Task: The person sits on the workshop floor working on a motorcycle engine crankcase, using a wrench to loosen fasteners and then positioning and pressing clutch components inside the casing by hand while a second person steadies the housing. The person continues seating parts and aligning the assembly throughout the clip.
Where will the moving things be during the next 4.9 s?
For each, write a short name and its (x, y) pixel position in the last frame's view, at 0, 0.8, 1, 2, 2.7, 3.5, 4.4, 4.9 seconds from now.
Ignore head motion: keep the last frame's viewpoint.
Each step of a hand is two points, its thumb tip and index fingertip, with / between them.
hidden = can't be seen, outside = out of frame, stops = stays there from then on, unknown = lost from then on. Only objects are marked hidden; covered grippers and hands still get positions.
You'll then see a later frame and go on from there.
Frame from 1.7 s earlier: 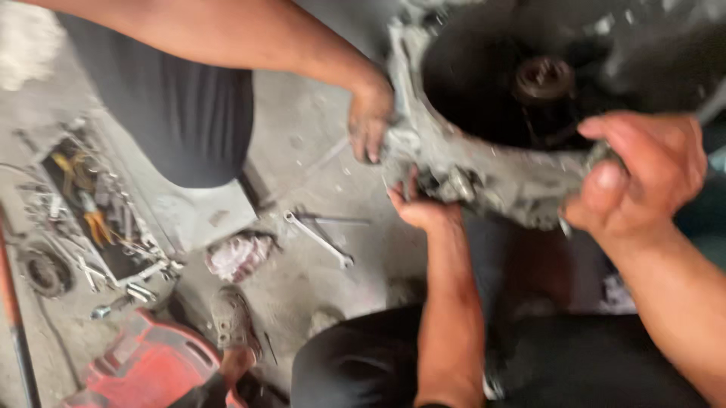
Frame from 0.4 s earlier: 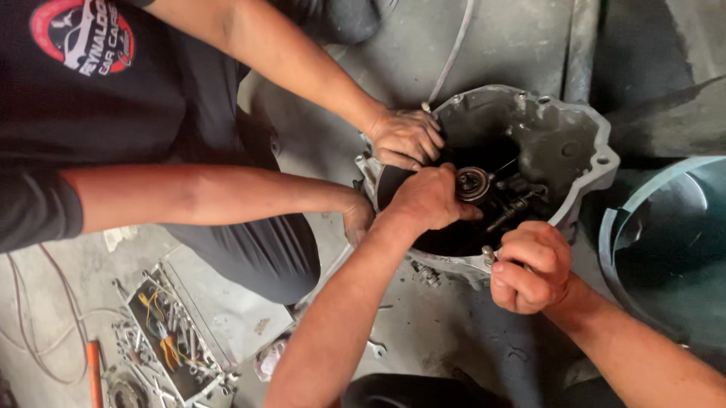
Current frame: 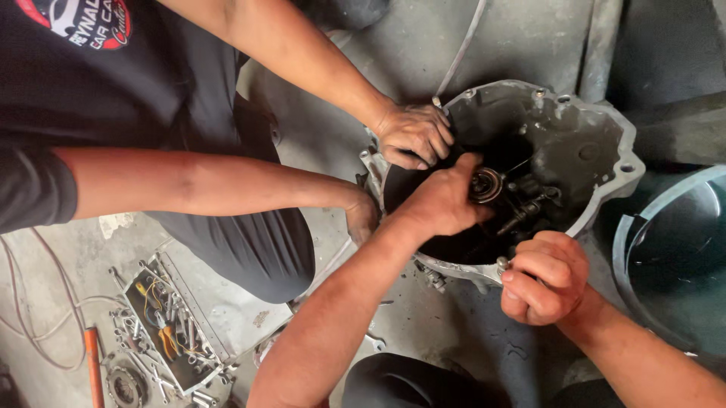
grey metal transmission housing: (510, 184) (518, 180) (511, 182) (493, 192) (488, 164) (483, 156) (517, 177) (539, 210)
left hand: (489, 214)/(474, 170) (503, 216)/(487, 178) (495, 216)/(488, 167) (403, 227)/(386, 217) (438, 239)/(423, 237) (442, 239)/(428, 238) (460, 271)/(448, 266) (466, 289)/(449, 271)
right hand: (509, 273)/(511, 275) (508, 281)/(512, 280) (509, 279)/(512, 280) (517, 267)/(525, 265) (464, 301)/(454, 291) (444, 297)/(432, 271) (456, 264)/(444, 252) (465, 287)/(454, 272)

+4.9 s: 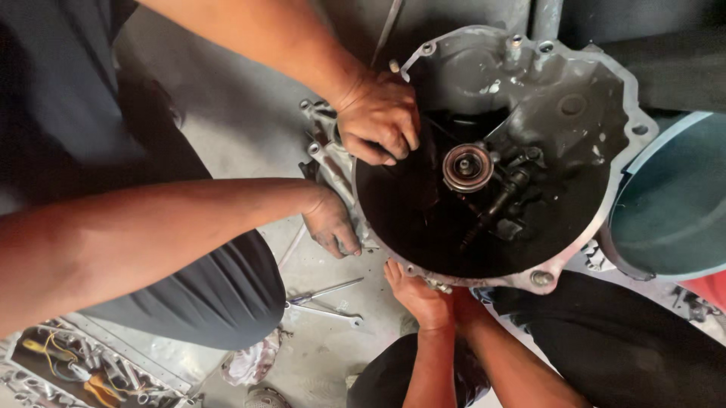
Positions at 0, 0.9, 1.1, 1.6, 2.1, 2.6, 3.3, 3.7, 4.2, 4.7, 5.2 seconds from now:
grey metal transmission housing: (493, 159) (486, 141) (486, 146) (496, 148) (478, 158) (464, 163) (466, 153) (463, 158) (451, 157) (459, 158) (461, 152)
round metal clutch release bearing: (466, 168) (466, 168) (466, 168) (466, 168) (467, 165) (451, 164) (453, 156) (454, 163) (448, 155) (459, 157) (454, 159)
left hand: (438, 256)/(419, 241) (447, 259)/(433, 256) (455, 263)/(436, 259) (443, 277)/(422, 258) (480, 201)/(458, 147) (458, 200)/(451, 145) (474, 179)/(454, 142) (468, 192)/(454, 149) (462, 179)/(448, 160) (458, 178)/(467, 156) (449, 186)/(459, 139)
right hand: (429, 246)/(414, 232) (437, 268)/(434, 247) (429, 260)/(422, 247) (425, 247)/(416, 243) (408, 268)/(412, 256) (398, 268)/(402, 260) (390, 256)/(395, 244) (385, 253)/(392, 248) (386, 255)/(389, 249) (385, 251)/(393, 248) (393, 250)/(395, 240)

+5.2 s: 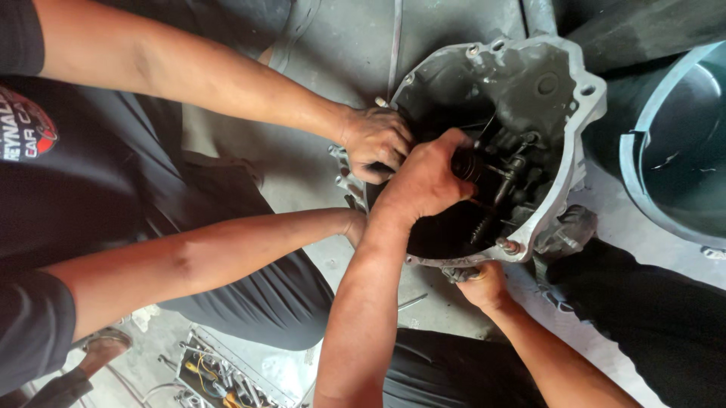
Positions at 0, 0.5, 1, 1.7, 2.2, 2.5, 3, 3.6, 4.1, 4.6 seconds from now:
grey metal transmission housing: (485, 156) (482, 173) (477, 203) (462, 237) (445, 252) (439, 243) (438, 234) (436, 233) (436, 229) (442, 211)
round metal clutch release bearing: (466, 164) (460, 182) (452, 213) (441, 243) (444, 228) (445, 228) (431, 230) (435, 226) (437, 213) (444, 187)
left hand: (468, 190)/(468, 145) (466, 201)/(461, 157) (462, 235)/(454, 190) (454, 269)/(443, 232) (454, 267)/(432, 225) (455, 264)/(419, 224) (447, 264)/(413, 226) (446, 264)/(416, 223) (449, 258)/(416, 217) (450, 239)/(424, 206)
right hand: (447, 263)/(448, 254) (448, 262)/(450, 251) (458, 264)/(457, 250) (476, 284)/(471, 269) (486, 226)/(515, 170) (504, 227)/(537, 178) (479, 230)/(518, 159) (478, 225)/(512, 162) (484, 216)/(500, 166) (482, 202)/(499, 144)

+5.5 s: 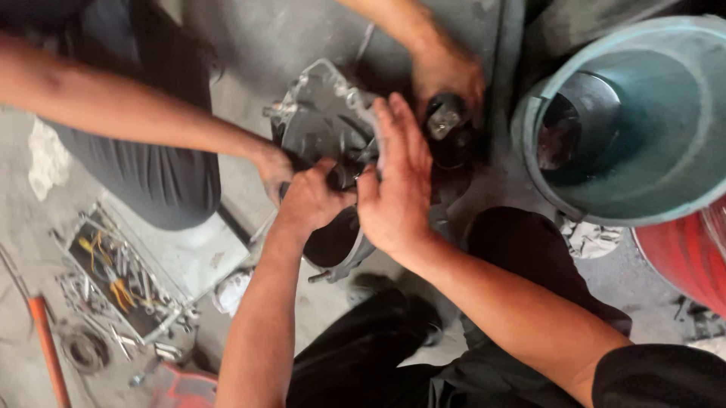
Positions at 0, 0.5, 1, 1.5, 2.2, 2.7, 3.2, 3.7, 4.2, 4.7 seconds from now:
grey metal transmission housing: (346, 159) (349, 154) (357, 148) (359, 149) (365, 151) (379, 136) (367, 143) (400, 154) (395, 156) (416, 158)
round metal clutch release bearing: (339, 178) (341, 173) (350, 174) (353, 175) (357, 173) (365, 161) (362, 161) (376, 164) (369, 171) (387, 144)
left hand: (355, 192)/(338, 170) (351, 194)/(333, 156) (359, 195)/(345, 156) (360, 196)/(355, 152) (358, 197)/(348, 178) (380, 181)/(361, 138) (375, 185)/(357, 148) (381, 192)/(374, 157) (373, 195)/(366, 151) (396, 168)/(391, 159)
right hand: (373, 170)/(382, 102) (382, 158)/(379, 100) (391, 154)/(408, 93) (399, 159)/(406, 101) (405, 157)/(404, 106) (454, 125)/(448, 123) (420, 243)/(401, 167) (458, 208)/(448, 191) (435, 218)/(429, 195) (499, 177)/(493, 151)

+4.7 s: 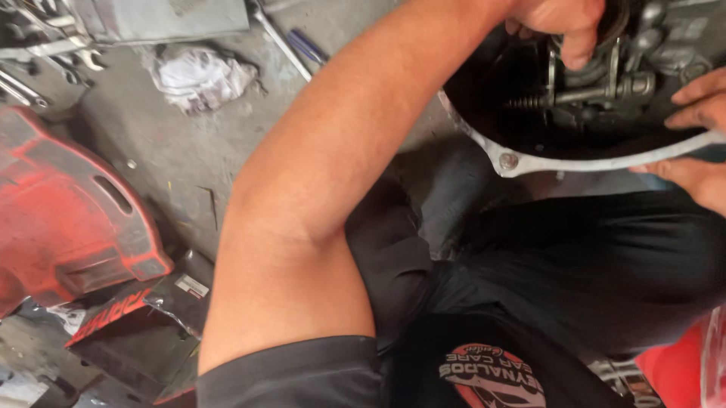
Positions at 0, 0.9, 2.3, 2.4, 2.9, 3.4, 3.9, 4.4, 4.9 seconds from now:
grey metal transmission housing: (590, 68) (641, 42) (587, 42) (594, 26) (621, 46) (612, 31) (622, 26) (625, 14) (648, 5)
round metal clutch release bearing: (599, 20) (574, 23) (561, 36) (562, 33) (589, 38) (581, 36) (585, 35) (597, 11) (582, 8)
left hand: (583, 64)/(567, 45) (547, 57)/outside (373, 55)/(378, 79) (359, 87)/(381, 95) (428, 106)/(451, 84) (425, 93)/(442, 64) (429, 79)/(447, 48) (425, 60)/(447, 31) (497, 43)/outside
right hand: (639, 157)/(671, 125) (620, 166)/(660, 74) (596, 49)/(581, 11) (603, 32)/(581, 7) (649, 30)/(599, 6) (642, 26)/(596, 7) (607, 69)/(553, 6) (605, 56)/outside (589, 51)/outside

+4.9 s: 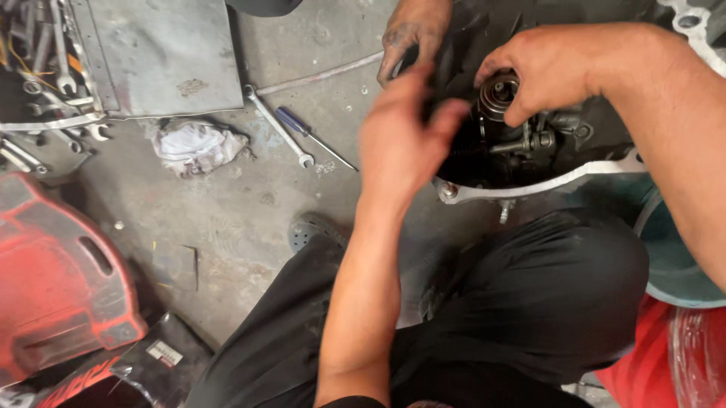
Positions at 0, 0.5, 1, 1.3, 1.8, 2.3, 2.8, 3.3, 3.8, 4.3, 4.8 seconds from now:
grey metal transmission housing: (544, 91) (524, 105) (520, 108) (518, 104) (525, 95) (528, 94) (521, 87) (518, 98) (536, 96) (537, 105) (549, 90)
round metal clutch release bearing: (500, 93) (493, 100) (491, 99) (492, 97) (501, 94) (495, 97) (490, 91) (486, 96) (511, 99) (509, 107) (513, 99)
left hand: (439, 116)/(416, 77) (474, 128)/(475, 83) (495, 132)/(480, 86) (495, 129)/(490, 79) (493, 126)/(507, 80) (489, 135)/(491, 76) (479, 123)/(482, 79) (358, 120)/(361, 110) (399, 148)/(414, 138) (385, 142)/(406, 125) (388, 143)/(410, 123)
right hand: (511, 122)/(485, 82) (519, 118)/(508, 92) (518, 97)/(507, 87) (511, 93)/(511, 90) (528, 87)/(524, 88) (529, 104)/(519, 95) (503, 129)/(506, 91) (501, 130)/(487, 86) (527, 134)/(501, 92) (523, 140)/(491, 94) (529, 131)/(503, 89)

